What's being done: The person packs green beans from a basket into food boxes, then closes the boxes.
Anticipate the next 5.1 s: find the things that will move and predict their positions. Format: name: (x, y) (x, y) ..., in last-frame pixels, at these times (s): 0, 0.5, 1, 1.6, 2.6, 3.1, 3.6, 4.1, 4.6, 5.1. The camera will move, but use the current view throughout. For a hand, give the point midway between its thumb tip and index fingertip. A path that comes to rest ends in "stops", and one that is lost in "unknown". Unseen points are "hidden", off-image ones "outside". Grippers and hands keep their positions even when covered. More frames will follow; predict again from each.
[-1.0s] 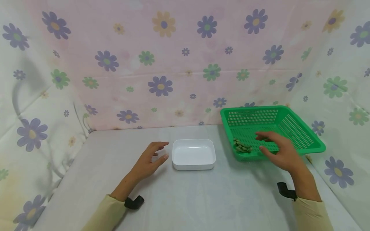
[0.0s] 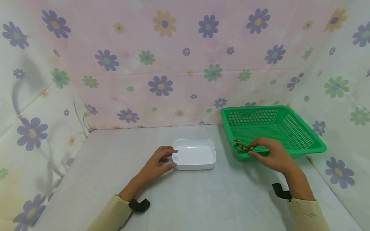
green bean: hidden (248, 149) (250, 148) (253, 143) (252, 137) (250, 133) (245, 127) (229, 128) (211, 137) (202, 138)
right hand: (245, 152) (246, 151) (248, 148) (250, 143) (250, 134) (249, 129) (242, 124) (224, 124) (205, 132) (193, 137)

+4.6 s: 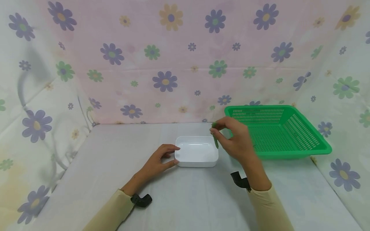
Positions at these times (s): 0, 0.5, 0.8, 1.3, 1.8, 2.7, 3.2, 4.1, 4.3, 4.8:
green bean: (214, 135) (205, 136) (200, 136) (196, 140) (192, 145) (190, 155) stops
right hand: (208, 130) (196, 134) (193, 137) (190, 141) (187, 146) (188, 152) (188, 151) (209, 140) (220, 136) (240, 131)

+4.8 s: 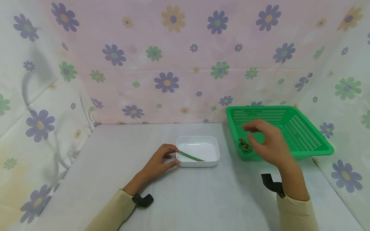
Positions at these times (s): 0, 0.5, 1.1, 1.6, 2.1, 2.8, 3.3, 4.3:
green bean: hidden hidden hidden hidden hidden (251, 146) (251, 142) (252, 128)
right hand: (242, 132) (249, 138) (246, 145) (246, 147) (246, 146) (246, 146) (246, 142) (248, 127)

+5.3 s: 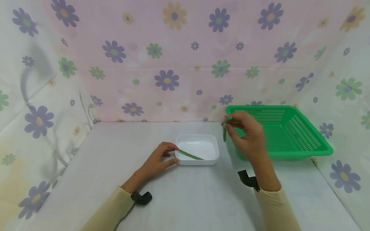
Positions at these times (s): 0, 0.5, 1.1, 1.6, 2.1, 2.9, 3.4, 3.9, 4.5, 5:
green bean: (224, 128) (209, 135) (201, 133) (199, 137) (198, 140) (195, 149) stops
right hand: (221, 123) (204, 128) (195, 134) (193, 137) (192, 141) (194, 148) (193, 147) (193, 146) (192, 146) (202, 139)

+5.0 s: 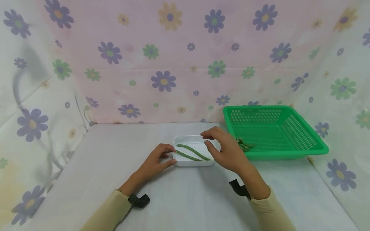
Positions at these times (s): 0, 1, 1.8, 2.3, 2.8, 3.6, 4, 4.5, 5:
green bean: hidden hidden (243, 141) (244, 137) (246, 133) (244, 125) (237, 125) (226, 128) (212, 132)
right hand: (199, 140) (239, 138) (239, 141) (242, 137) (244, 129) (243, 122) (235, 121) (223, 125) (209, 129)

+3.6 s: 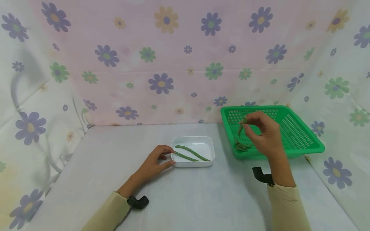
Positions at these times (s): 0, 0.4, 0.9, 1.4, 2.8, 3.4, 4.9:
green bean: (242, 126) (234, 127) (223, 130) (210, 134) (191, 147) (190, 150) (190, 155)
right hand: (241, 123) (232, 123) (221, 127) (207, 132) (189, 148) (190, 152) (196, 142)

